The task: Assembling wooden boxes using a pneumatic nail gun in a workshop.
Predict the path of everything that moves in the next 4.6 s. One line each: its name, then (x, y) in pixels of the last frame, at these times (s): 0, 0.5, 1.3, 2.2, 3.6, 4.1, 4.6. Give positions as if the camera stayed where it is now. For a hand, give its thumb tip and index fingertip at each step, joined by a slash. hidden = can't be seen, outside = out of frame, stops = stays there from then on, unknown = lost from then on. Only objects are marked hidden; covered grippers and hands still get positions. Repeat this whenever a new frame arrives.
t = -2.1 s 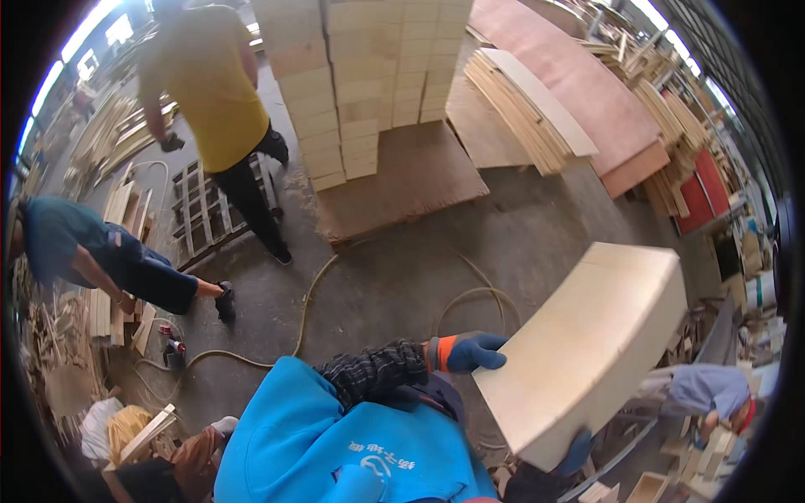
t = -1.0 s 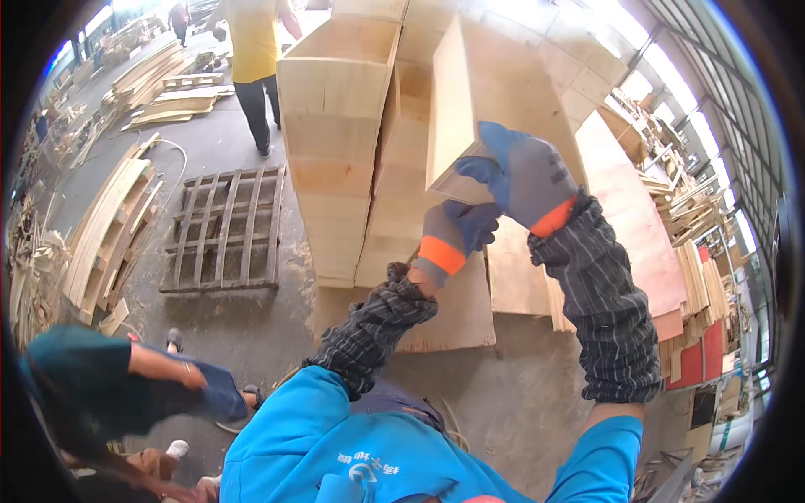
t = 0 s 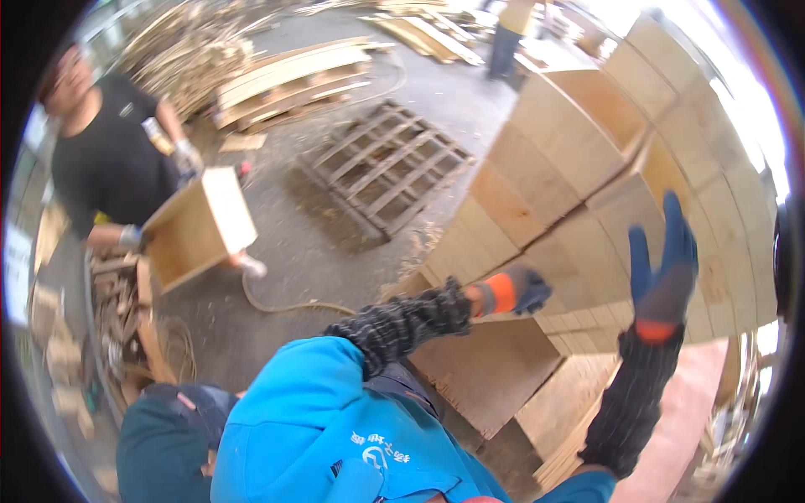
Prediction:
left hand: (550, 291)/(541, 303) (300, 374)/(298, 376) (209, 345)/(211, 345) (140, 361)/(143, 366) outside outside unknown
right hand: (643, 234)/(671, 198) (429, 367)/(433, 346) (236, 313)/(230, 301) (153, 292)/(150, 287) (94, 393)/(89, 386) (93, 415)/(85, 407) (77, 408)/(81, 408)

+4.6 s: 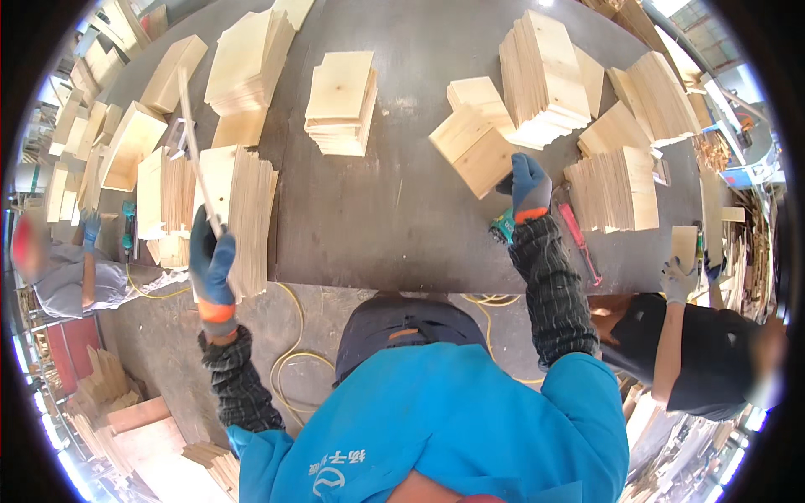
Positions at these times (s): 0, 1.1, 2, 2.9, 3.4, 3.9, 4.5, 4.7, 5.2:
long plywood side panel: (197, 153) (353, 120) (391, 158) (387, 159) (383, 157) (386, 160) stops
small plywood end panel: (474, 151) (432, 230) (432, 246) (429, 236) hidden hidden hidden hidden hidden
left hand: (227, 234)/(210, 210) (366, 149)/(346, 142) (375, 181)/(382, 175) (386, 229)/(367, 200) (402, 249)/(396, 225) (401, 249)/(397, 226) (401, 251)/(400, 232) stops
right hand: (517, 155)/(511, 155) (447, 229)/(451, 226) (423, 242)/(456, 216) (427, 241)/(443, 217) (450, 227)/(448, 202) (457, 227)/(444, 210) (459, 229)/(443, 213) stops

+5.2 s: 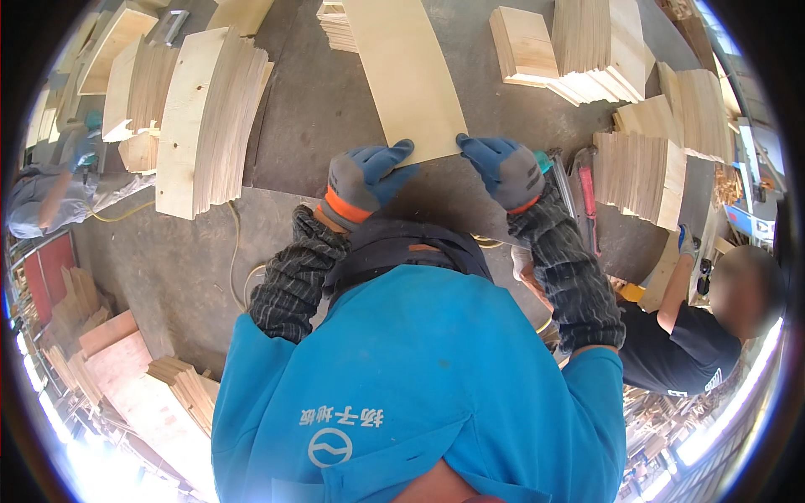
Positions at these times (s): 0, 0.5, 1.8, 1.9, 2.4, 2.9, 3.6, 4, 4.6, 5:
teal pneumatic nail gun: (550, 170) (538, 176) (493, 168) (492, 168) (503, 171) (423, 181) (427, 184) (443, 179) (476, 175) (481, 173)
right hand: (484, 161)/(469, 138) (536, 198)/(569, 177) (518, 221)/(510, 192) (517, 221)/(509, 192) (523, 228)/(516, 195) (468, 236)/(462, 215) (465, 238)/(463, 223) (480, 234)/(473, 214) (504, 225)/(496, 198) (509, 224)/(498, 191)

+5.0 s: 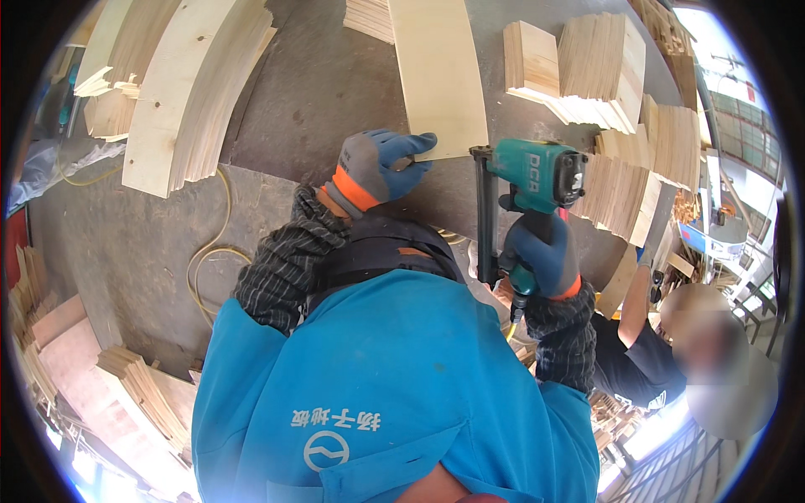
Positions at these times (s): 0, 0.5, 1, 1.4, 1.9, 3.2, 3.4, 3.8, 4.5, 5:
long plywood side panel: (440, 68) (440, 56) (530, 155) (522, 201) (498, 98) (504, 59) (513, 73) (525, 74) (498, 88) (497, 91)
small plywood end panel: (538, 58) (538, 58) (538, 58) (538, 58) (538, 58) (535, 150) (501, 181) (490, 171) (467, 188) (468, 187)
teal pneumatic nail gun: (528, 191) (523, 198) (535, 208) stops
left hand: (426, 162)/(431, 143) (411, 103)/(387, 72) (460, 134)/(479, 111) (488, 138)/(502, 133) (472, 164)/(468, 152) (482, 85)/(486, 88) (486, 104)/(490, 101) (496, 106)/(497, 100) (459, 144)/(455, 122) (458, 150)/(453, 130)
right hand: (522, 235)/(511, 201) (519, 217)/(533, 197) (597, 200)/(584, 175) (598, 243)/(570, 214) (491, 194)/(480, 176) (562, 172)/(555, 162) (535, 196)/(530, 183) (501, 189)/(516, 171) (469, 193)/(482, 169) (464, 184)/(471, 167)

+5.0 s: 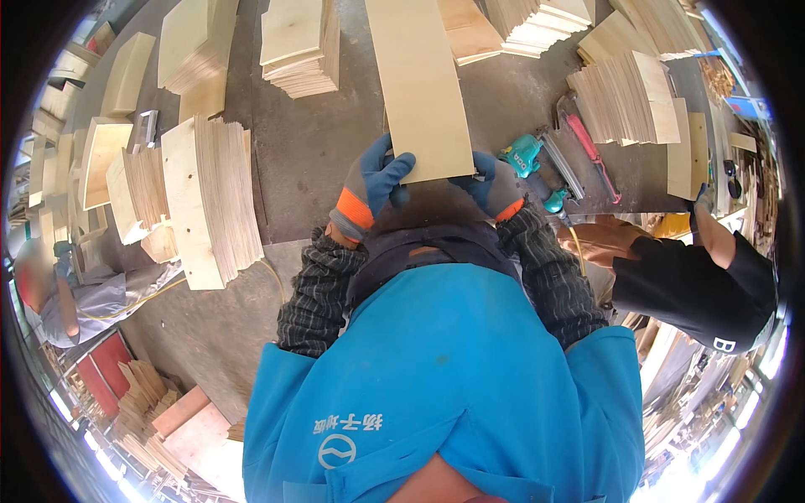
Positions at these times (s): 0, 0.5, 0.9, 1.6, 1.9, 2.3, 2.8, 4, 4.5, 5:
long plywood side panel: (421, 82) (422, 85) (423, 92) (423, 98) (425, 97) (423, 99) stops
teal pneumatic nail gun: (537, 166) (537, 166) (537, 166) (537, 166) (537, 166) (532, 163) (552, 171) (525, 204) (492, 207) (475, 205)
left hand: (414, 155)/(412, 137) (411, 191)/(405, 161) (412, 187)/(411, 170) (414, 184)/(415, 173) (415, 186)/(414, 174) (417, 188)/(414, 177) stops
right hand: (454, 177)/(455, 157) (473, 186)/(475, 154) (483, 181)/(475, 158) (483, 177)/(476, 156) (482, 179)/(476, 158) (532, 179)/(551, 149) (551, 195)/(551, 184) (521, 250)/(512, 221) (496, 256)/(497, 253) (478, 252)/(484, 251)

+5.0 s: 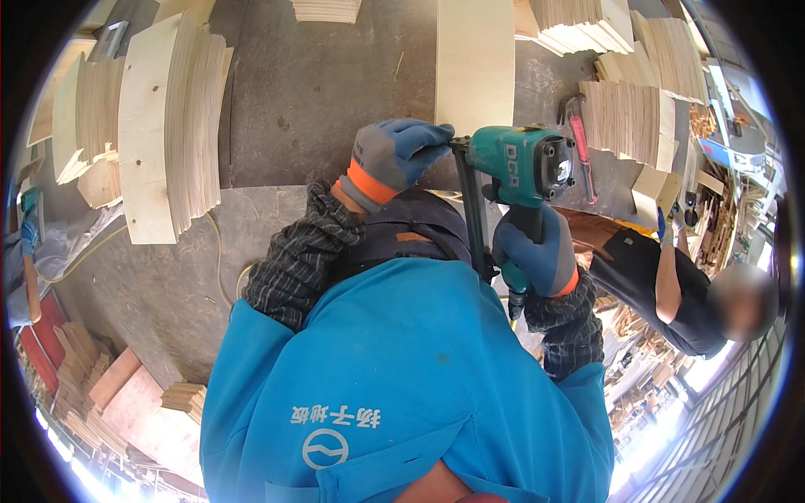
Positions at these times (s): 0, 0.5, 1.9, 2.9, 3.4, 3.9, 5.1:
long plywood side panel: (475, 63) (474, 64) (469, 44) (448, 59) (425, 65) (425, 65) hidden
small plywood end panel: hidden hidden hidden (456, 158) (471, 142) (471, 142) hidden
teal pneumatic nail gun: (513, 182) (531, 189) (545, 160) (547, 167) stops
long plywood side panel: hidden hidden outside outside outside outside (439, 41)
left hand: (444, 149)/(444, 137) (447, 147)/(446, 134) (439, 110)/(412, 75) (394, 154)/(392, 128) (408, 167)/(392, 126) (177, 166)/(118, 173) (435, 88)/(444, 76)
right hand: (505, 230)/(506, 229) (523, 233)/(513, 214) (545, 184)/(557, 164) (509, 185)/(510, 169) (558, 44)/(592, 28) outside (502, 169)/(518, 127)

